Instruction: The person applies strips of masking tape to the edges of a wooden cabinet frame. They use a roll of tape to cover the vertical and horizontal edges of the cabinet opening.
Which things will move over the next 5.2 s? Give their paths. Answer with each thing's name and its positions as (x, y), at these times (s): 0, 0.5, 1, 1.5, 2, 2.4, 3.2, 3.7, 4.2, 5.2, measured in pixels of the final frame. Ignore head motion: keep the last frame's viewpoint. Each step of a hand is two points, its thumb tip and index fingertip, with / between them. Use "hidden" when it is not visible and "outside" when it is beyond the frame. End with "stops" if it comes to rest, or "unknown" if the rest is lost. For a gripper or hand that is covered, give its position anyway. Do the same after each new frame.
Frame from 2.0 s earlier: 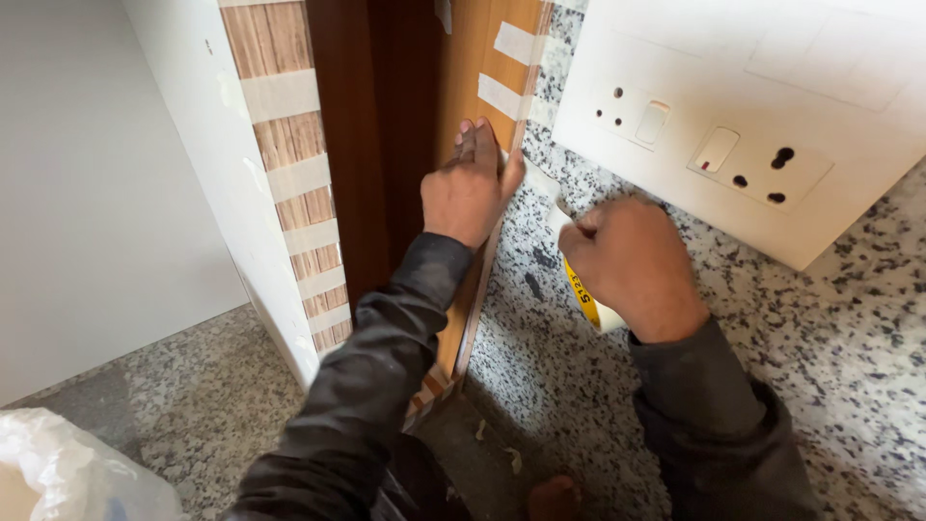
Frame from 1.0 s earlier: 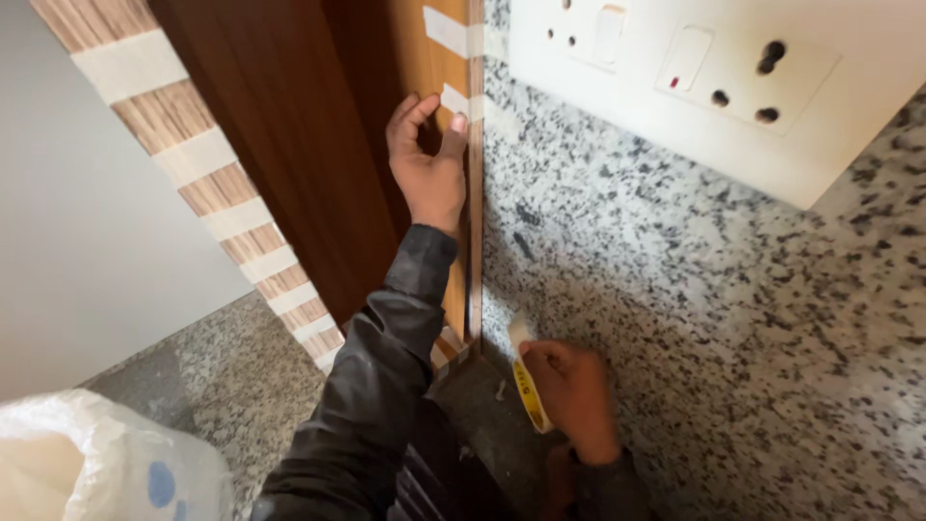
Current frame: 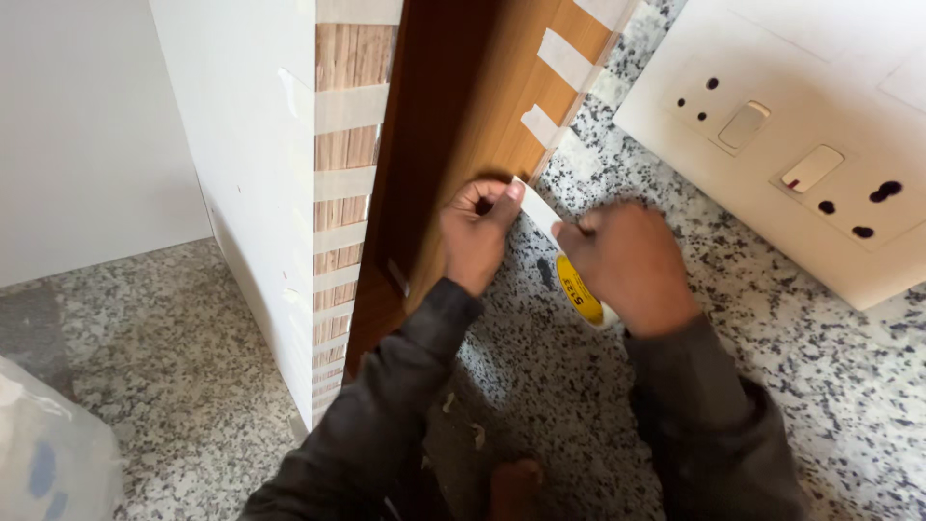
masking tape roll with yellow core: (584, 289) (565, 261) (571, 257) (617, 326) (597, 320) (577, 305) (458, 431) (469, 423) (537, 363) (540, 316)
left hand: (517, 189)/(515, 199) (514, 156)/(505, 163) (541, 184)/(521, 157) (555, 184)/(526, 148) (537, 173)/(508, 139) (522, 173)/(493, 137) (533, 183)/(478, 131) (462, 171)/(464, 172) (447, 235)/(452, 240) (485, 195)/(481, 195)
right hand: (559, 229)/(582, 248) (570, 195)/(588, 199) (571, 188)/(595, 193) (589, 261)/(618, 300) (589, 239)/(607, 261) (579, 232)/(595, 246) (469, 371)/(472, 393) (479, 372)/(475, 386) (531, 316)/(529, 298) (534, 247)/(556, 256)

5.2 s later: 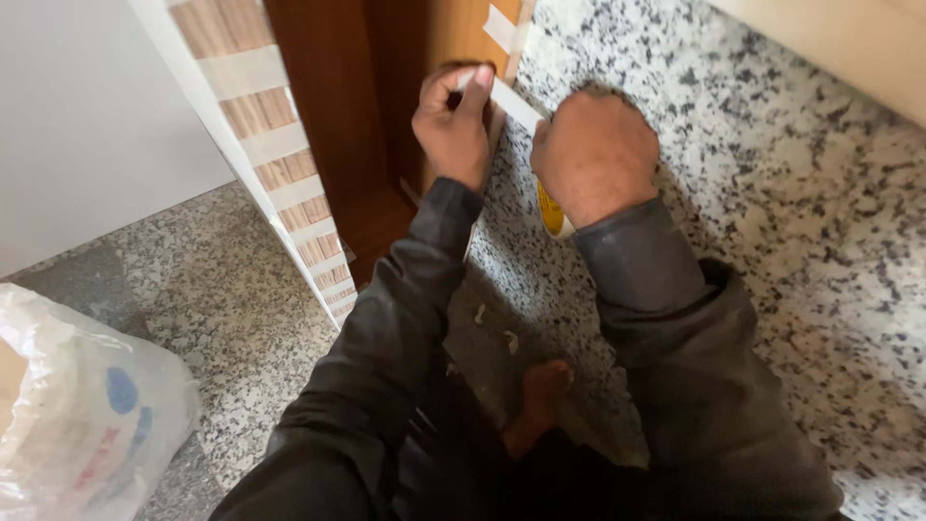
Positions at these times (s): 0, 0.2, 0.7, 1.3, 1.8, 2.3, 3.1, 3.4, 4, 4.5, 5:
masking tape roll with yellow core: (556, 210) (551, 213) (550, 225) hidden hidden hidden hidden hidden (561, 243) (556, 238) hidden
left hand: (482, 78)/(479, 80) (467, 57)/(454, 56) (497, 98)/(471, 60) (505, 95)/(471, 64) (502, 94)/(462, 58) (529, 102)/(460, 53) (453, 184)/(514, 202) (481, 182)/(519, 194) (487, 136)/(485, 137) (480, 107)/(468, 107) (476, 117)/(448, 81)
right hand: (541, 131)/(569, 137) (549, 131)/(566, 140) (539, 129)/(564, 145) (586, 219)/(605, 242) (581, 202)/(605, 230) (588, 209)/(612, 234) (544, 250)/(561, 254) (544, 253)/(556, 249) (538, 185)/(570, 198) (536, 171)/(569, 184) (517, 157)/(520, 166)

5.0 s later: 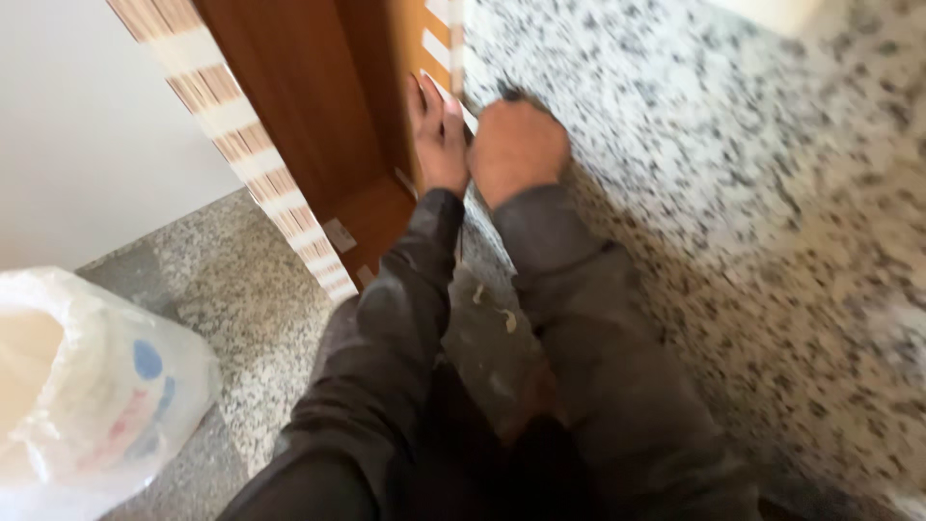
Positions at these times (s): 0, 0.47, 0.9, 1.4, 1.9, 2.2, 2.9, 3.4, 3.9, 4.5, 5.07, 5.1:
left hand: (454, 99)/(427, 67) (451, 96)/(419, 62) (476, 113)/(430, 83) (472, 108)/(425, 81) (463, 107)/(422, 74) (477, 103)/(419, 72) (491, 157)/(443, 119) (470, 149)/(471, 148) (438, 124)/(433, 126) (470, 159)/(440, 132) (473, 153)/(431, 124) (472, 153)/(431, 124)
right hand: (489, 132)/(495, 140) (495, 190)/(522, 189) (533, 200)/(545, 204) (516, 184)/(530, 195) (520, 183)/(532, 193) (520, 175)/(533, 189) (523, 254)/(532, 260) (494, 175)/(513, 188) (484, 166)/(504, 180) (526, 261)/(547, 253) (514, 236)/(530, 240) (513, 233)/(529, 238)

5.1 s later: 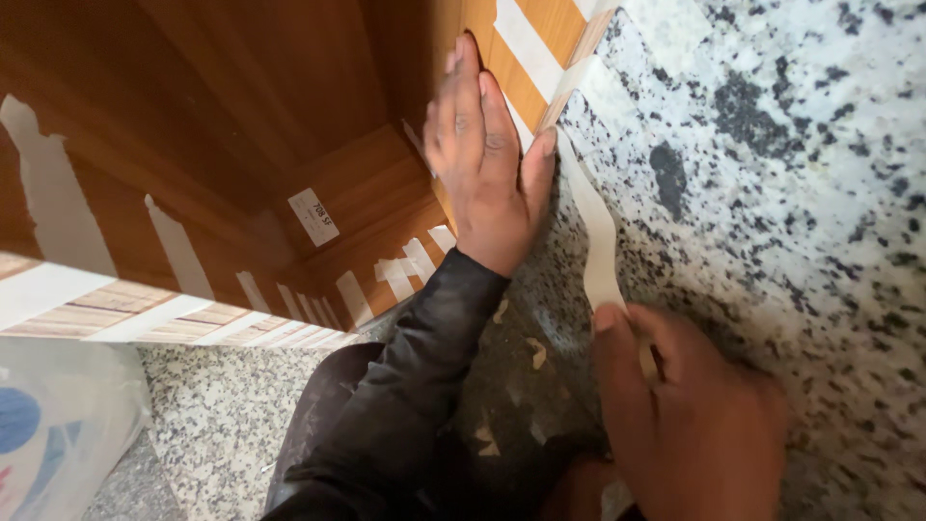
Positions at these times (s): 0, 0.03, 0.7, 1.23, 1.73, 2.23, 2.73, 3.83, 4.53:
masking tape roll with yellow core: hidden hidden (613, 364) (577, 404) (581, 381) (586, 354) (591, 322) (608, 326) hidden
left hand: (547, 133)/(489, 77) (546, 134)/(488, 77) (584, 138)/(496, 71) (595, 184)/(502, 84) (524, 202)/(524, 187) (498, 128)/(484, 127) (533, 180)/(504, 138) (543, 156)/(480, 113) (575, 182)/(489, 119)
right hand: (608, 318)/(626, 318) (608, 315)/(625, 315) (619, 299)/(631, 313) (579, 359)/(585, 370) (551, 283)/(566, 291) (555, 223)/(576, 240) (553, 291)/(578, 281) (577, 294)/(591, 296) (586, 290)/(601, 298)

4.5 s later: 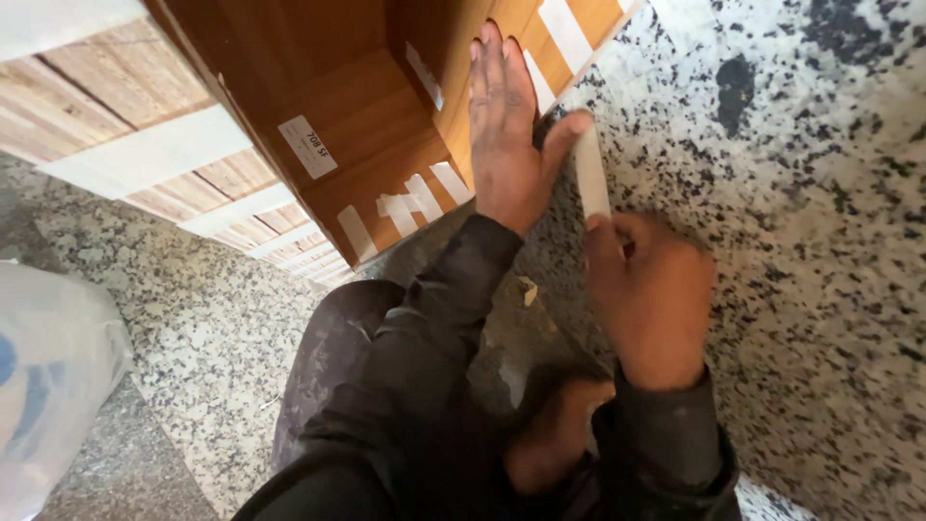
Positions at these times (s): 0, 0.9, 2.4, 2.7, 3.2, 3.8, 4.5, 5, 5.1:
masking tape roll with yellow core: hidden hidden (585, 296) (575, 283) (582, 262) (569, 263) (557, 264) (540, 270) (498, 307)
left hand: (585, 118)/(507, 44) (514, 165)/(520, 153) (514, 140)/(478, 91) (511, 132)/(477, 90) (522, 124)/(483, 81) (541, 126)/(499, 77) (566, 148)/(489, 69) (569, 149)/(481, 73) (571, 141)/(488, 64)
right hand: (598, 221)/(607, 230) (540, 231)/(549, 241) (562, 263)/(573, 261) (556, 254)/(565, 254) (567, 231)/(571, 234) (566, 226)/(571, 231) (567, 234)/(561, 265) (551, 235)/(539, 257) (528, 254)/(518, 271)

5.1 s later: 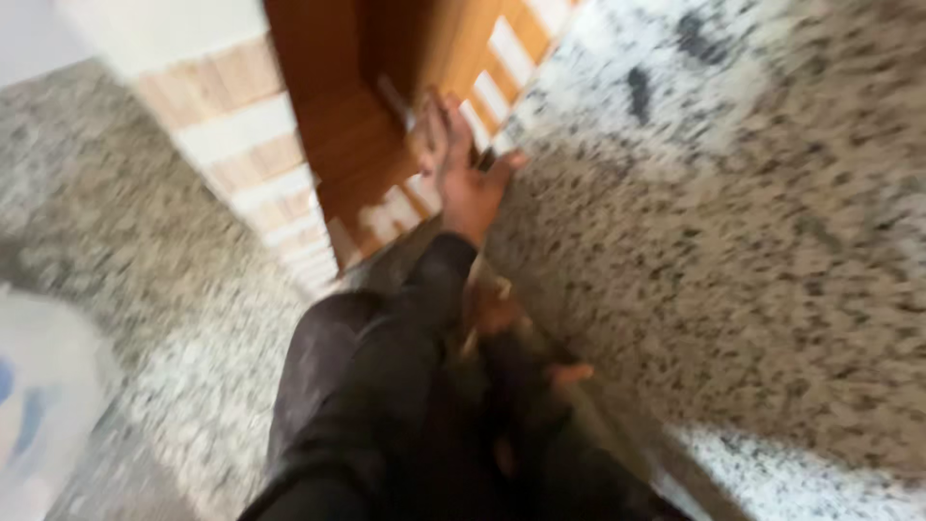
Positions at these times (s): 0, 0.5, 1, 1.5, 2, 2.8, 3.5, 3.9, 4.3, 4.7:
masking tape roll with yellow core: (475, 311) (513, 400) (495, 403) (494, 399) (487, 400) (490, 394) (485, 390) (483, 381) (475, 381) (490, 371)
left hand: (526, 151)/(449, 89) (515, 210)/(488, 156) (504, 193)/(493, 140) (500, 207)/(485, 148) (489, 193)/(482, 142) (502, 190)/(486, 134) (518, 209)/(491, 164) (471, 212)/(471, 211) (432, 164)/(442, 164) (404, 183)/(410, 162)
right hand: (498, 259)/(490, 276) (523, 358)/(515, 369) (501, 365)/(494, 380) (494, 360)/(487, 388) (489, 364)/(485, 384) (490, 359)/(489, 375) (486, 357)/(490, 366) (486, 348)/(480, 363) (477, 351)/(476, 363) (486, 335)/(493, 338)

